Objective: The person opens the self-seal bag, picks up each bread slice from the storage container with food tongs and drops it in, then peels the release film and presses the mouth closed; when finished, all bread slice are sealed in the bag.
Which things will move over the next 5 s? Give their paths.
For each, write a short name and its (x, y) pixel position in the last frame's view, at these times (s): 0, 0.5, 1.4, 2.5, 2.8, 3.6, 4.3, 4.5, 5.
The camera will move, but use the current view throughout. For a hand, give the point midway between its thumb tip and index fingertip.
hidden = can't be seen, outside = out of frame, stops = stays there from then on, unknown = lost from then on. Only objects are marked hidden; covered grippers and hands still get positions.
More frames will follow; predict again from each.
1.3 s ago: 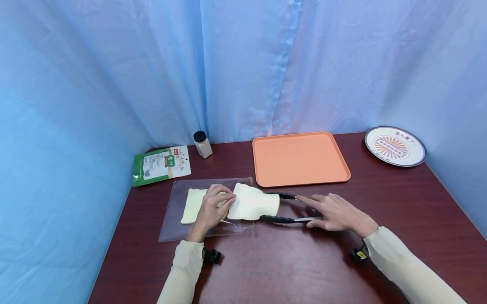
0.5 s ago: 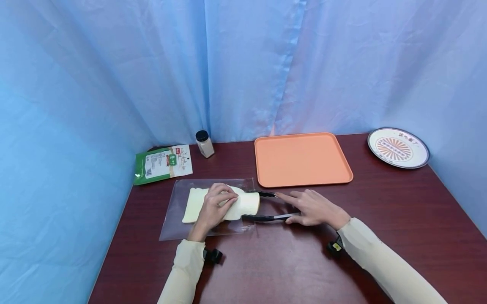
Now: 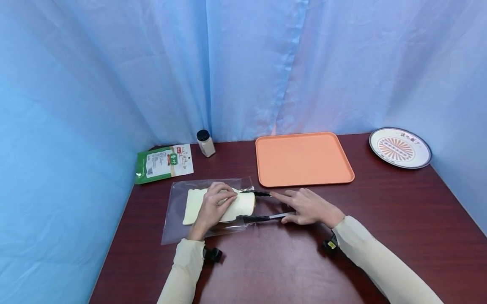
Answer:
black-tipped metal tongs: (274, 206) (271, 204) (253, 202) (246, 202) (247, 202) (267, 201) (301, 198) (312, 198) (346, 199)
white bread slice: (232, 205) (229, 206) (211, 207) (206, 209) stops
right hand: (279, 206) (276, 205) (258, 203) (250, 202) (252, 201) (272, 201) (305, 199) (317, 198) (350, 198)

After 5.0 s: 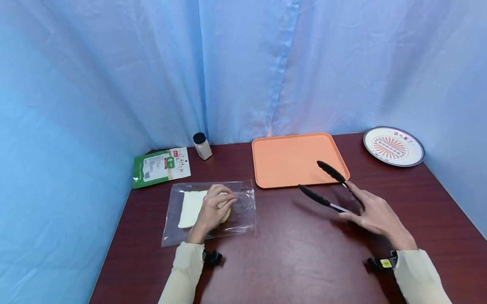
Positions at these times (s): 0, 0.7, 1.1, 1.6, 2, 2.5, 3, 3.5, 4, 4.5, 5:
black-tipped metal tongs: (341, 198) (372, 199) (387, 202) (391, 202) (389, 200) (387, 199) stops
left hand: (241, 198) (240, 198) (241, 198) (241, 199) (240, 198) (240, 198) (241, 198) (242, 198) (238, 191) (235, 177) (248, 176)
right hand: (345, 197) (374, 197) (390, 200) (394, 201) (391, 202) (388, 198) (387, 200) (377, 184) (323, 163) (283, 163) (260, 167)

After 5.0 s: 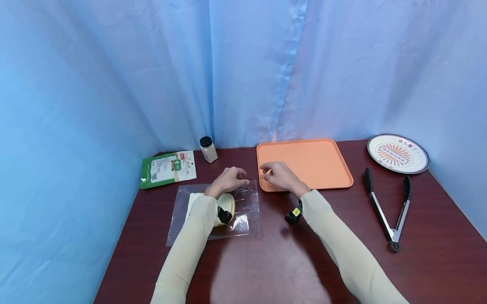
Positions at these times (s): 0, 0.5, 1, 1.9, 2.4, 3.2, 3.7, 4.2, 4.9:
right hand: (265, 170) (261, 173) (258, 177) (257, 177) (258, 177) (261, 177) (256, 178) (259, 178) (271, 178)

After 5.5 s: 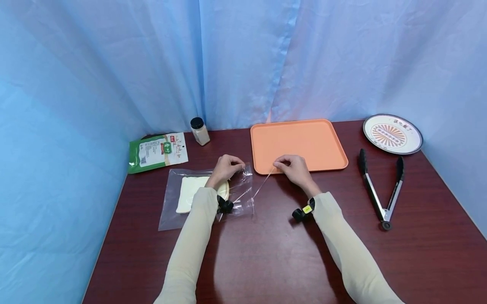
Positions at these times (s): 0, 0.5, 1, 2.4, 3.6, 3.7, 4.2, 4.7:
thin release film strip: (261, 187) (268, 190) (281, 193) (302, 193) (307, 190) stops
left hand: (249, 165) (249, 166) (249, 166) (250, 165) (225, 157) (222, 160) (209, 175) (206, 182)
right hand: (277, 163) (289, 166) (305, 172) (333, 174) (276, 190) (268, 194) (230, 214) (221, 220)

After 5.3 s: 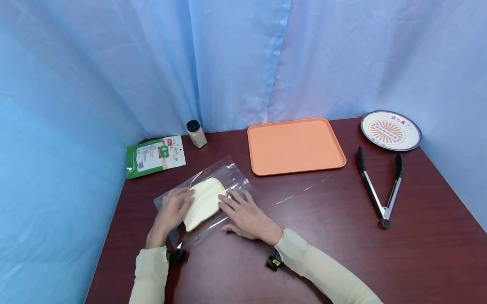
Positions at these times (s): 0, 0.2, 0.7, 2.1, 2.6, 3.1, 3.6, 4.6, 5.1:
clear self-seal bag: (204, 203) (205, 207) (211, 207) (214, 206) (213, 206) (214, 206) (214, 204) (202, 185) (208, 192)
white bread slice: (203, 203) (205, 205) (209, 206) (213, 206) (213, 206) (213, 206) (214, 205) (206, 197) (215, 207)
white bread slice: hidden hidden hidden hidden hidden hidden hidden (200, 181) (206, 192)
left hand: (199, 194) (198, 198) (201, 207) (187, 176) (194, 174) (195, 175) (193, 174) (160, 175) (166, 180)
right hand: (224, 215) (224, 212) (226, 204) (244, 166) (238, 166) (239, 169) (241, 167) (235, 163) (240, 163)

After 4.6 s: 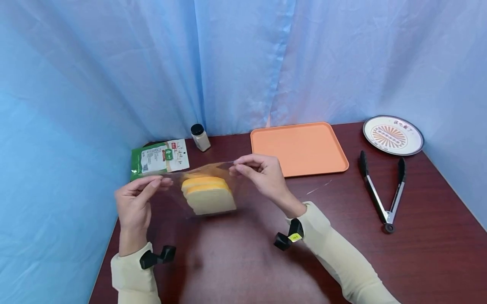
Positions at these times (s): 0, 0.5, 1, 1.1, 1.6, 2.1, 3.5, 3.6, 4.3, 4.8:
clear self-seal bag: (207, 187) (212, 194) (210, 190) (209, 190) (207, 233) (212, 259) (221, 214) stops
white bread slice: (211, 199) (219, 209) (217, 205) (216, 205) (215, 245) (218, 281) (221, 227) stops
white bread slice: (205, 183) (211, 194) (209, 193) (208, 193) (209, 233) (211, 255) hidden hidden hidden hidden
left hand: (166, 177) (172, 182) (169, 183) (167, 185) (156, 224) (173, 222) (204, 178) (204, 177) (200, 174) (199, 176)
right hand: (239, 166) (244, 165) (245, 167) (244, 169) (249, 213) (250, 225) (249, 172) stops

